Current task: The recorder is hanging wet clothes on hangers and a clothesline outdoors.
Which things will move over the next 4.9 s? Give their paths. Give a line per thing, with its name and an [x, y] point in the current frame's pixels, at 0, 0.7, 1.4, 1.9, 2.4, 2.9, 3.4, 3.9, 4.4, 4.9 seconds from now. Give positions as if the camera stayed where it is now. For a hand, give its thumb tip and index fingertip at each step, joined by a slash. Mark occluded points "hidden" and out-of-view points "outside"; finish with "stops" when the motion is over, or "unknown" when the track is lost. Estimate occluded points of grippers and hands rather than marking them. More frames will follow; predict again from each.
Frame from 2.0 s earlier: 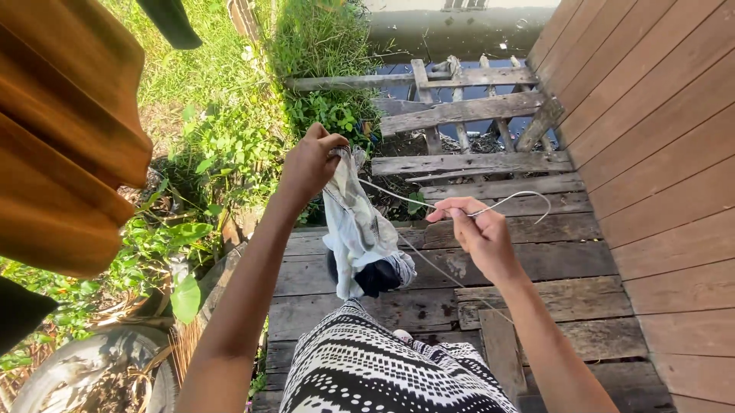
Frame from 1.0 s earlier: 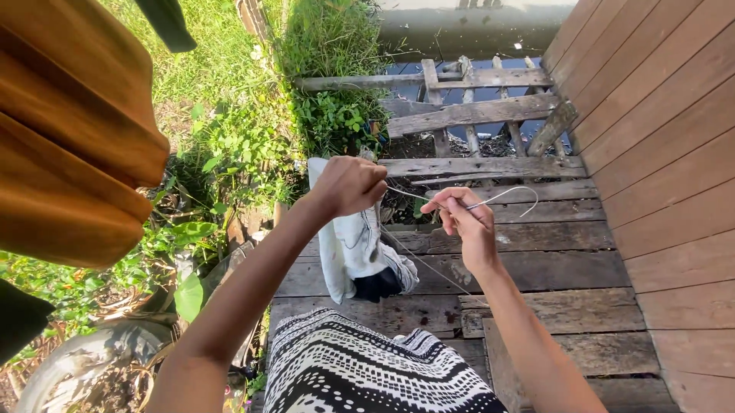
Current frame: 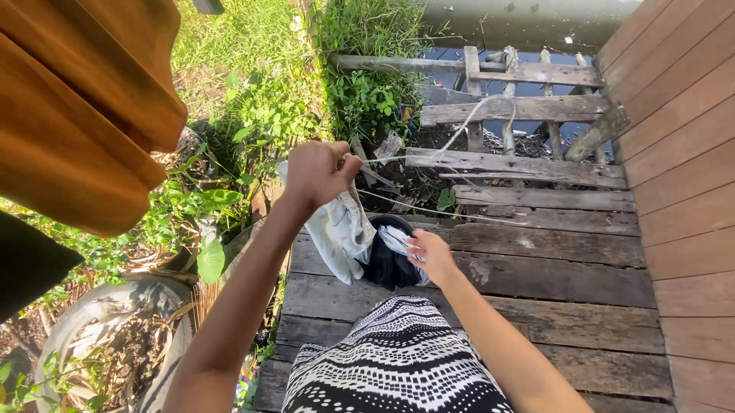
white patterned pants: [341, 232] [343, 229] [381, 217] [388, 212] [425, 210] [458, 213] [559, 232] [686, 268] [731, 306] outside
white wire hanger: [431, 166] [444, 167] [370, 170] [416, 161] [466, 143] [512, 136] [694, 101] outside outside outside
left hand: [356, 157]/[337, 166] [362, 163]/[352, 170] [310, 174]/[299, 185] [346, 167]/[344, 185] [324, 169]/[326, 150] [344, 159]/[347, 148] [553, 139]/[544, 112] outside/[705, 146] outside outside
right hand: [422, 232]/[416, 232] [363, 240]/[374, 226] [504, 187]/[499, 192] [464, 176]/[473, 163] [510, 178]/[507, 174] [575, 164]/[568, 161] outside outside outside outside

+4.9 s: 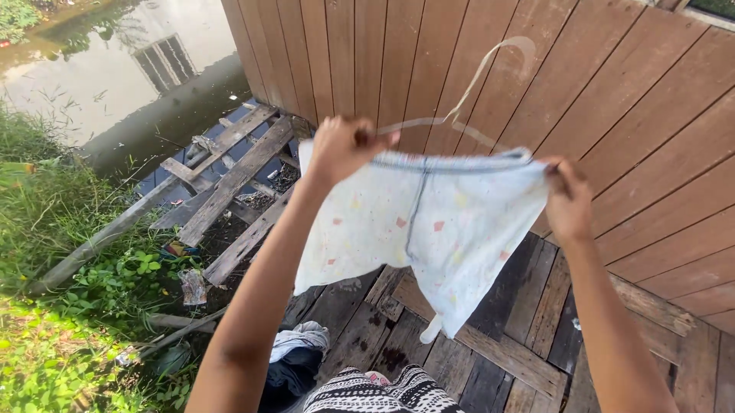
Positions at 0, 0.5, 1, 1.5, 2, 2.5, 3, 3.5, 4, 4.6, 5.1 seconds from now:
white patterned pants: [416, 218] [381, 246] [374, 253] [391, 263] [433, 272] [422, 268] [412, 255] [393, 246] [399, 236] [410, 262] [377, 269]
white wire hanger: [448, 122] [374, 174] [389, 186] [405, 191] [435, 195] [439, 186] [438, 165] [454, 156] [437, 155] [405, 186] [389, 195]
left hand: [399, 141]/[367, 150] [386, 172]/[357, 190] [397, 181]/[365, 196] [408, 196]/[380, 201] [335, 205]/[339, 193] [340, 206]/[341, 195] [317, 237]/[312, 233] [320, 277]/[313, 258] [320, 224]/[323, 200] [404, 199]/[390, 196] [385, 197]/[370, 208]
right hand: [551, 171]/[542, 168] [509, 217]/[502, 218] [455, 227]/[453, 217] [406, 209]/[409, 191] [424, 194]/[422, 197] [428, 188]/[429, 193] [431, 169]/[428, 173] [442, 154]/[456, 169] [422, 154]/[435, 171] [406, 188]/[403, 185] [441, 200]/[454, 209]

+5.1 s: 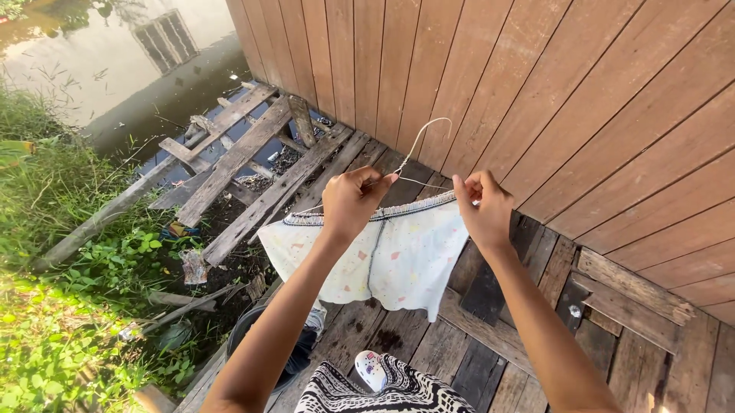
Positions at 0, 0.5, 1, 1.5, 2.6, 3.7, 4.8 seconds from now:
white patterned pants: [385, 252] [374, 233] [369, 236] [348, 240] [337, 215] [343, 245] [377, 214]
white wire hanger: [399, 174] [384, 176] [377, 170] [339, 169] [318, 139] [357, 166] [407, 127]
left hand: [394, 177]/[378, 189] [380, 178]/[366, 188] [373, 172]/[361, 184] [333, 170]/[328, 178] [316, 140]/[313, 148] [347, 170]/[336, 174] [288, 251]/[291, 235]
right hand: [453, 180]/[466, 189] [439, 180]/[447, 185] [434, 172]/[438, 179] [456, 196]/[453, 190] [444, 191]/[450, 190] [358, 190]/[366, 137] [380, 125]/[403, 146]

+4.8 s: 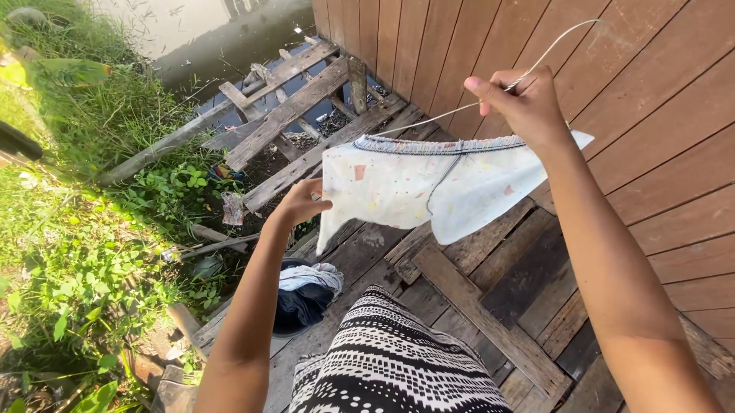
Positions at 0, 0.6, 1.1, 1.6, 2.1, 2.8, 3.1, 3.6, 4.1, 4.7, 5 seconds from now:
white patterned pants: [434, 186] [435, 179] [440, 187] [457, 219] [430, 209] [424, 211] [404, 205] [384, 211] [373, 211] [360, 213] [353, 217]
white wire hanger: [500, 94] [541, 72] [526, 76] [479, 114] [447, 116] [437, 122] [413, 109] [407, 106] [374, 103] [375, 113] [369, 118]
left hand: [332, 204]/[337, 190] [319, 190]/[310, 187] [331, 216]/[328, 221] [380, 141]/[394, 144] [449, 136]/[456, 120] [297, 188]/[278, 162] [292, 185]/[288, 164] [283, 161]/[282, 151] [334, 131]/[320, 140] [329, 133]/[316, 146] [320, 135]/[308, 150]
right hand: [469, 87]/[487, 115] [513, 52]/[528, 90] [502, 58]/[512, 90] [467, 120]/[483, 122] [454, 139]/[469, 104] [445, 122]/[469, 138] [418, 110]/[450, 126] [408, 105]/[440, 122] [379, 101]/[406, 114] [444, 114]/[452, 126] [438, 108]/[442, 122]

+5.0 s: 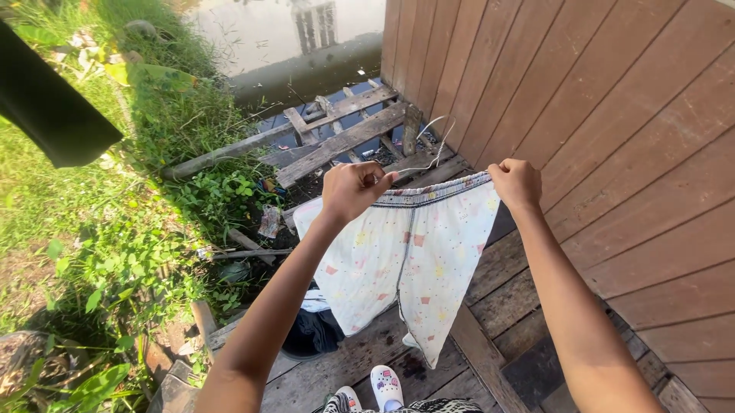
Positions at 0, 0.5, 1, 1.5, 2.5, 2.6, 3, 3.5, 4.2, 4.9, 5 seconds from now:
white patterned pants: [404, 250] [364, 217] [303, 195] [188, 187] outside outside [10, 108] [41, 125] outside outside outside
white wire hanger: [434, 165] [361, 110] [241, 37] outside outside outside hidden hidden outside outside outside
left hand: [394, 173]/[380, 183] [323, 131]/[311, 144] [117, 207]/[74, 192] [46, 286]/[39, 275] outside outside outside outside outside outside outside
right hand: [494, 166]/[496, 179] [435, 121]/[434, 113] [333, 22]/[328, 21] outside outside outside outside outside outside outside outside

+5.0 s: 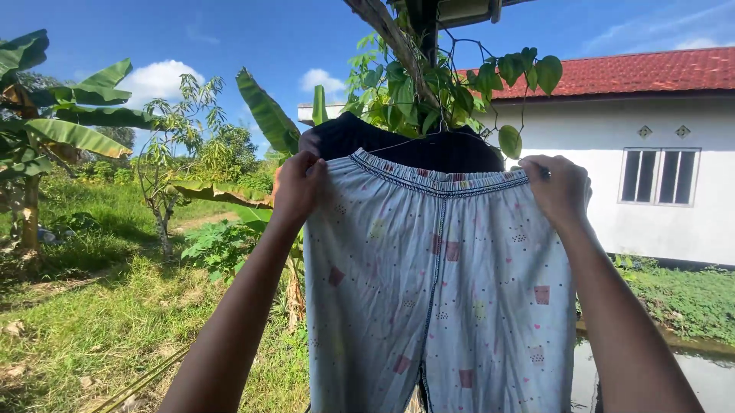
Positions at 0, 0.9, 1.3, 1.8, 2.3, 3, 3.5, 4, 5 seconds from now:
white patterned pants: [439, 281] [400, 264] [402, 270] [386, 269] [385, 285] [387, 296] [390, 290] [407, 314] [373, 397]
white wire hanger: [443, 130] [422, 106] hidden hidden hidden hidden hidden hidden hidden
left hand: [324, 161]/[319, 160] [276, 126]/[270, 127] [274, 146]/[271, 148] [259, 148]/[256, 152] [266, 218]/[270, 221] [289, 313]/[264, 296] [274, 360]/[248, 348] outside/[325, 399] outside
right hand: [524, 163]/[527, 161] [479, 132]/[483, 130] [483, 147]/[487, 133] [489, 153]/[487, 152] [504, 216]/[505, 207] [517, 303]/[518, 301] [536, 336]/[547, 353] [534, 395]/[542, 406] outside

